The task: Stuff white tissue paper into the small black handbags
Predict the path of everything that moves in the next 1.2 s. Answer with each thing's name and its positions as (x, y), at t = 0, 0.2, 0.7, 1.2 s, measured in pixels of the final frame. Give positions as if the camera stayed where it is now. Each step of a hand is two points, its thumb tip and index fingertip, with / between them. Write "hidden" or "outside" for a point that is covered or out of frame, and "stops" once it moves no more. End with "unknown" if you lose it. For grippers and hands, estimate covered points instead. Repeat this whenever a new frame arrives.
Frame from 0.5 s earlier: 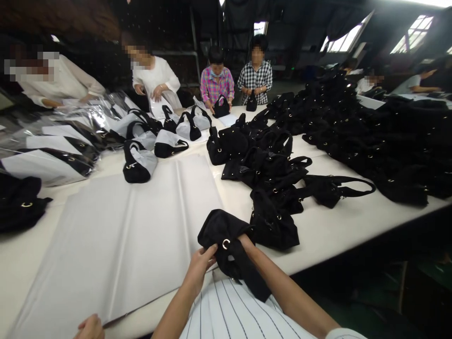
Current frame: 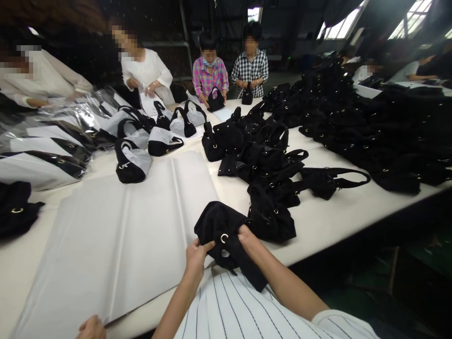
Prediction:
left hand: (214, 242)/(209, 237) (211, 244)/(207, 239) (207, 250)/(204, 253) (206, 241)/(202, 230)

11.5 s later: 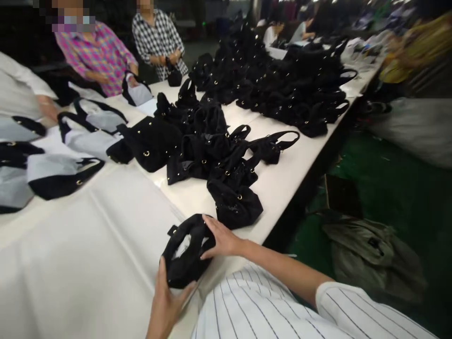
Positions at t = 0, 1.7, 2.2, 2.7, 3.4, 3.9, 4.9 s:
small black handbag: (188, 250) (200, 245) stops
white tissue paper sheet: (92, 264) hidden hidden (54, 334) outside (84, 321) outside

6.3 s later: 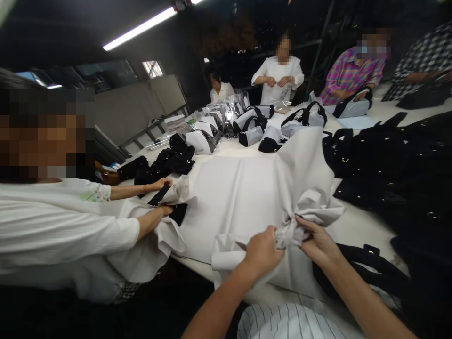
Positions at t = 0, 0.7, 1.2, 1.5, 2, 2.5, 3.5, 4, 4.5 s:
small black handbag: (367, 278) (367, 278) (367, 278) (367, 278) (349, 273) (292, 274) (286, 277) (293, 267) (295, 262)
white tissue paper sheet: (291, 231) (271, 222) (308, 207) hidden hidden (336, 255) (332, 266) (351, 259) (361, 259)
left hand: (278, 247)/(275, 236) (272, 234)/(275, 228) (330, 222)/(345, 196) (355, 257)/(343, 234) (330, 261)/(340, 253) (287, 254)/(275, 244) (264, 244)/(266, 241) (281, 243)/(278, 238) (275, 237)/(270, 231)
right hand: (290, 216)/(291, 213) (280, 237)/(271, 207) (329, 216)/(309, 189) unknown

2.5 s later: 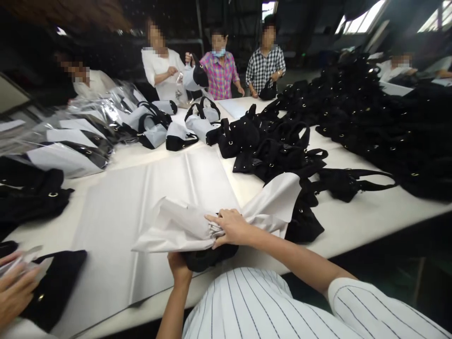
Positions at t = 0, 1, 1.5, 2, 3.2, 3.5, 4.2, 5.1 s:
small black handbag: (208, 256) (202, 262) (203, 252) (206, 246) (207, 246) (206, 246) (208, 245) (200, 254)
white tissue paper sheet: (222, 224) (216, 236) (236, 219) (238, 218) (242, 221) (247, 217) (245, 220) (228, 217)
left hand: (195, 244)/(187, 241) (175, 248)/(180, 243) (186, 239)/(185, 234) (186, 234)/(180, 231) (190, 238)/(188, 231) (193, 241)/(192, 233) (190, 251)/(180, 237) (174, 235)/(181, 233)
right hand: (212, 248)/(207, 214) (201, 258)/(185, 252) (202, 245)/(200, 244) (203, 230)/(199, 211) (202, 249)/(195, 240) (198, 242)/(195, 236) (204, 239)/(196, 241) (201, 256)/(191, 264)

